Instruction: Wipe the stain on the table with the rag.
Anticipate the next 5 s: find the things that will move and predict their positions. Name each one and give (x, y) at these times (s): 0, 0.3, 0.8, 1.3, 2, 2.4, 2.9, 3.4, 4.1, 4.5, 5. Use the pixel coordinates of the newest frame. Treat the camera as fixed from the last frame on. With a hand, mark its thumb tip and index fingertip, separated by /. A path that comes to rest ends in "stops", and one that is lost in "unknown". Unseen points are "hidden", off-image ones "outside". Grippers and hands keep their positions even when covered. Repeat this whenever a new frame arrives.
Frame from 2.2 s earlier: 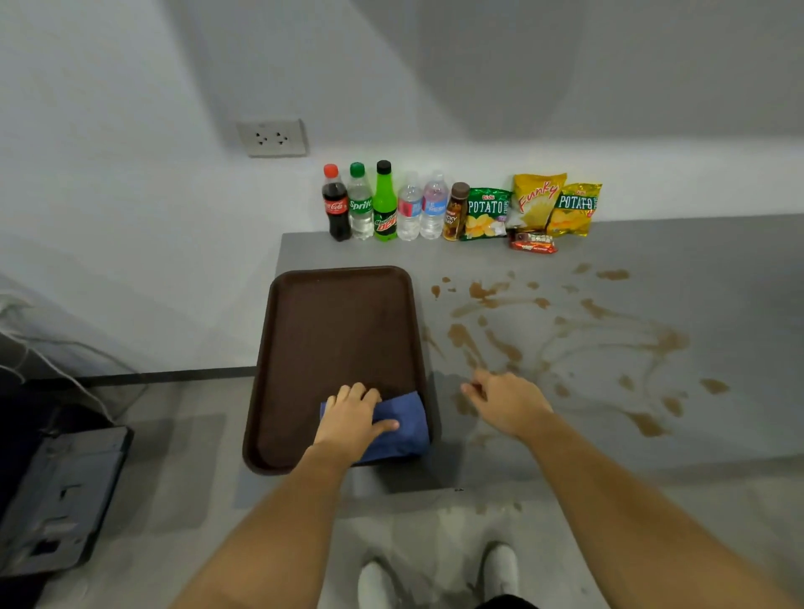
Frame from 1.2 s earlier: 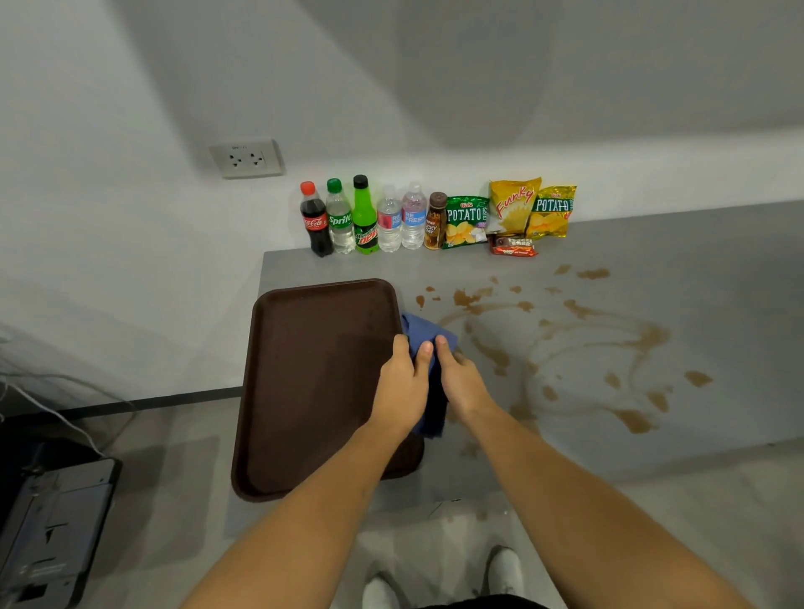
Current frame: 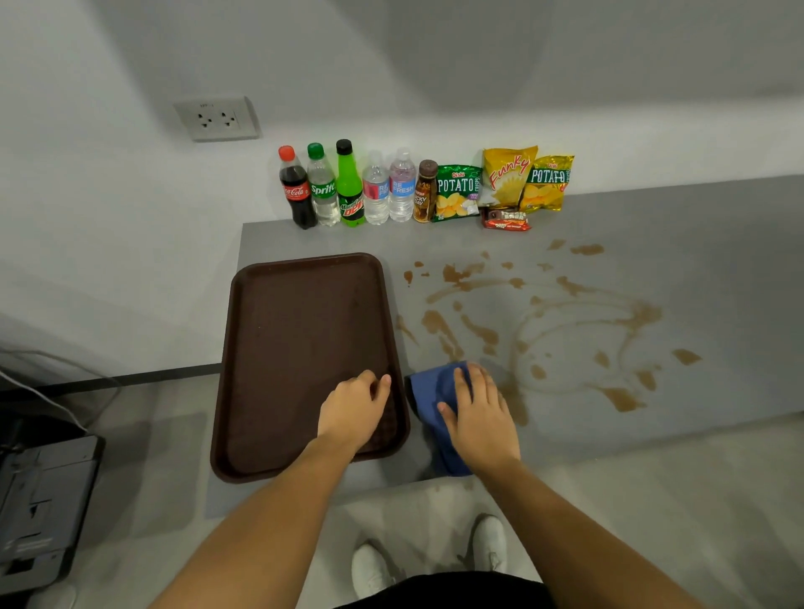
blue rag: (445, 412) (440, 410) (495, 384) (480, 405) (541, 403) (532, 368) (557, 399) (574, 364) (584, 367) (634, 380) (640, 357)
left hand: (385, 375)/(373, 396) (390, 374)/(377, 393) (396, 366)/(383, 385) (425, 359)/(410, 380) (469, 383)/(455, 362) (472, 387)/(455, 355) (471, 387)/(454, 355) (472, 387)/(455, 356) (524, 380)/(504, 349) stops
right hand: (443, 402)/(462, 369) (423, 406)/(426, 371) (478, 381)/(485, 348) (455, 400)/(471, 365) (515, 402)/(528, 368) (510, 367)/(517, 334) (532, 397)/(547, 364) (553, 364)/(557, 332) (562, 368)/(565, 335) (609, 378)/(616, 347) (618, 357)/(620, 326)

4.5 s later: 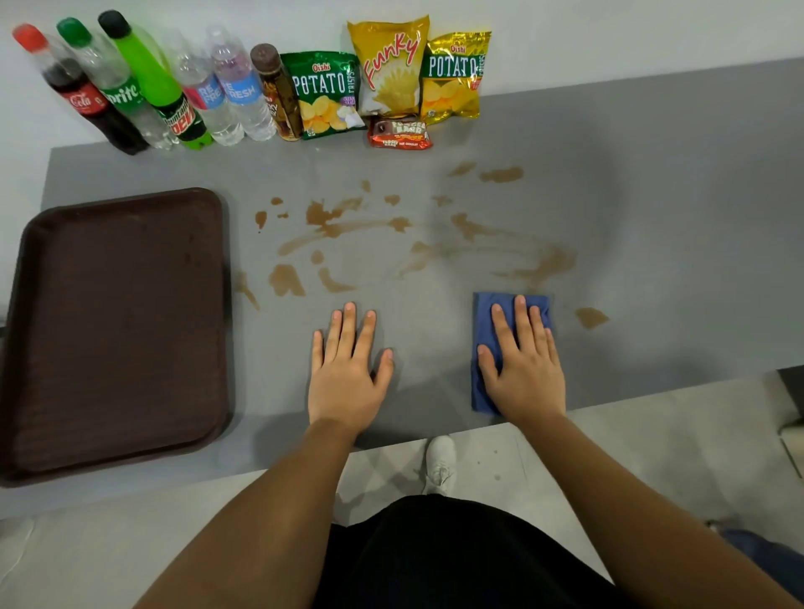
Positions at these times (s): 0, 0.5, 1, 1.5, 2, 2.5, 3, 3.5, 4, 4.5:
blue rag: (513, 352) (525, 323) (527, 345) (578, 329) (523, 311) (525, 356) (443, 351) (443, 349) (331, 389) (275, 322)
left hand: (383, 352)/(366, 313) (383, 351)/(366, 312) (383, 351)/(366, 312) (382, 352)/(365, 312) (382, 350)/(365, 311) (382, 351)/(365, 312) (386, 351)/(368, 311) (475, 333)/(453, 294) (358, 378)/(336, 340) (294, 305)/(268, 273)
right hand: (485, 348)/(503, 308) (501, 321)/(513, 281) (499, 336)/(525, 300) (554, 321)/(585, 290) (499, 306)/(519, 270) (499, 352)/(522, 313) (415, 349)/(430, 307) (502, 321)/(507, 295) (414, 327)/(436, 290) (405, 323)/(431, 287)

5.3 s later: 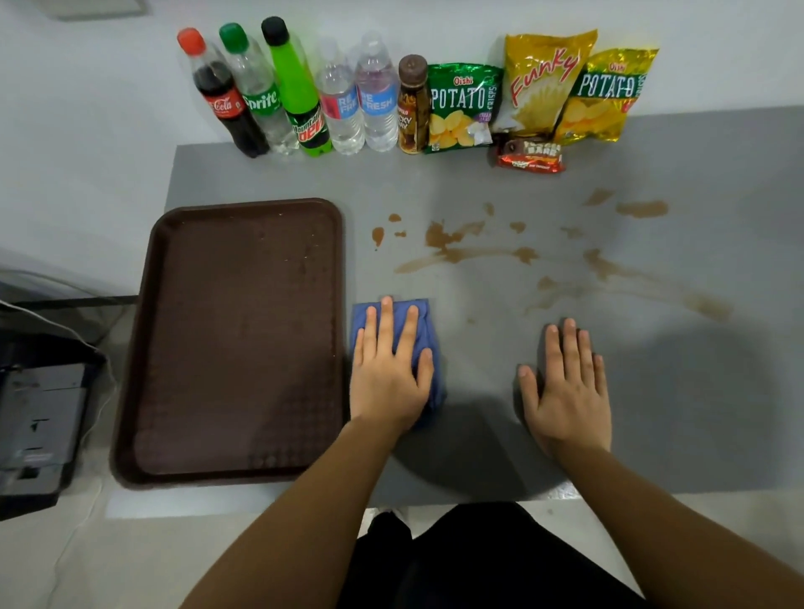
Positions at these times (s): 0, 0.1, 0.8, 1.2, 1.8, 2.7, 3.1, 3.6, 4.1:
blue rag: (394, 360) (388, 339) (427, 357) (403, 274) (406, 307) (472, 289) (469, 289) (503, 230) (517, 304)
left hand: (422, 352)/(407, 310) (416, 329)/(400, 290) (456, 353)/(447, 309) (428, 263)/(411, 227) (431, 299)/(418, 260) (500, 278)/(486, 242) (416, 282)/(398, 251) stops
right hand: (530, 369)/(560, 329) (530, 367)/(560, 328) (530, 369)/(560, 330) (531, 369)/(562, 329) (530, 368)/(560, 328) (529, 368)/(559, 328) (458, 299)/(473, 263) (476, 228)/(491, 195) (488, 301)/(515, 268)

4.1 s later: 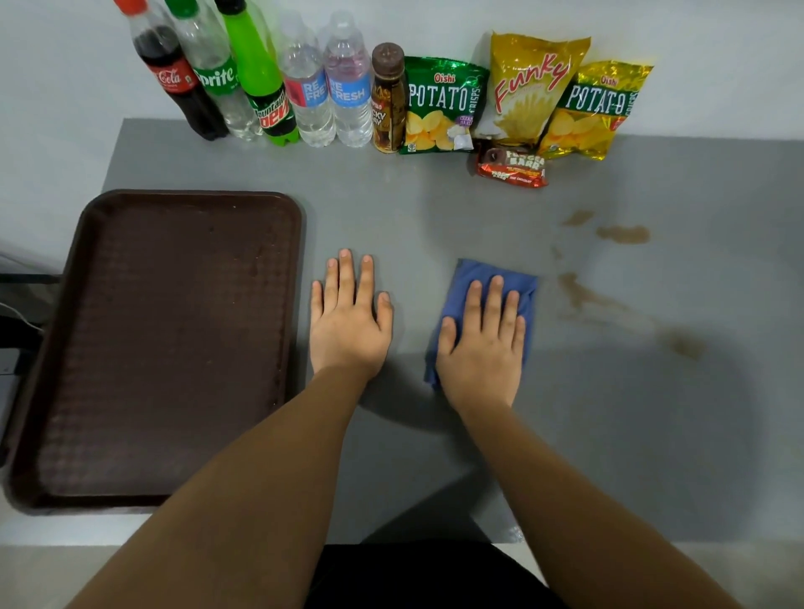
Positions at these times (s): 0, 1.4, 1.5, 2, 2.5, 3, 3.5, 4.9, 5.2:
blue rag: (484, 326) (527, 309) (547, 295) (600, 349) (632, 310) (625, 363) (678, 326) (563, 272) (604, 227)
left hand: (378, 295)/(361, 257) (380, 295)/(362, 260) (379, 295)/(361, 260) (477, 310)/(467, 268) stops
right hand: (454, 321)/(485, 288) (495, 304)/(525, 268) (514, 289)/(543, 255) (568, 341)/(607, 314) (601, 302)/(631, 271) (593, 349)/(635, 326) (647, 317)/(684, 291) (533, 265)/(562, 236) (579, 216)/(607, 191)

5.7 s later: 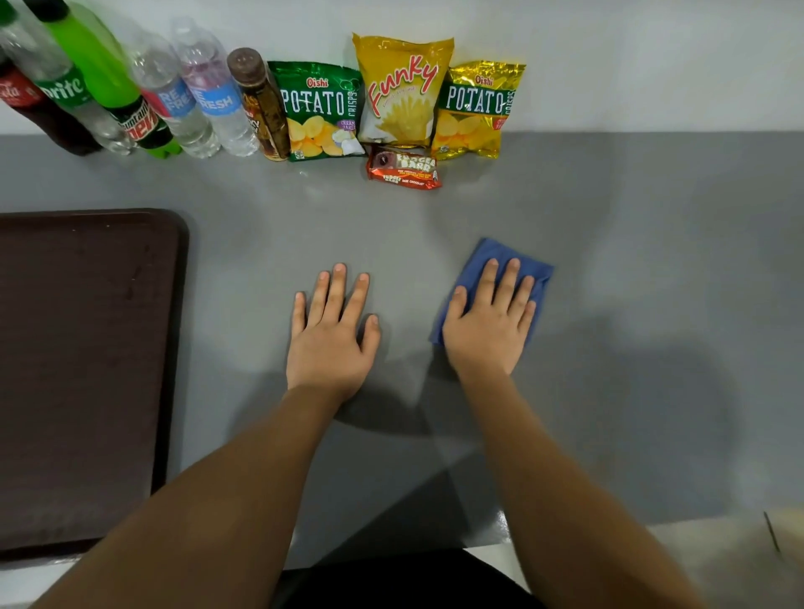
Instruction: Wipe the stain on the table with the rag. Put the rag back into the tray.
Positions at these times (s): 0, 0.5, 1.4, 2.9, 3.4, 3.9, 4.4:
blue rag: (494, 299) (487, 272) (403, 424) (259, 423) (237, 433) (10, 476) (41, 506)
left hand: (368, 319)/(357, 275) (367, 318)/(357, 277) (265, 354)/(259, 340) (178, 357)/(186, 362) (151, 403)/(162, 382) (7, 485)/(60, 439) (34, 492)/(38, 447)
right hand: (463, 293)/(499, 267) (459, 270)/(484, 236) (364, 434)/(383, 381) (243, 399)/(260, 350) (223, 388)/(241, 367) outside/(13, 492) (86, 500)/(111, 517)

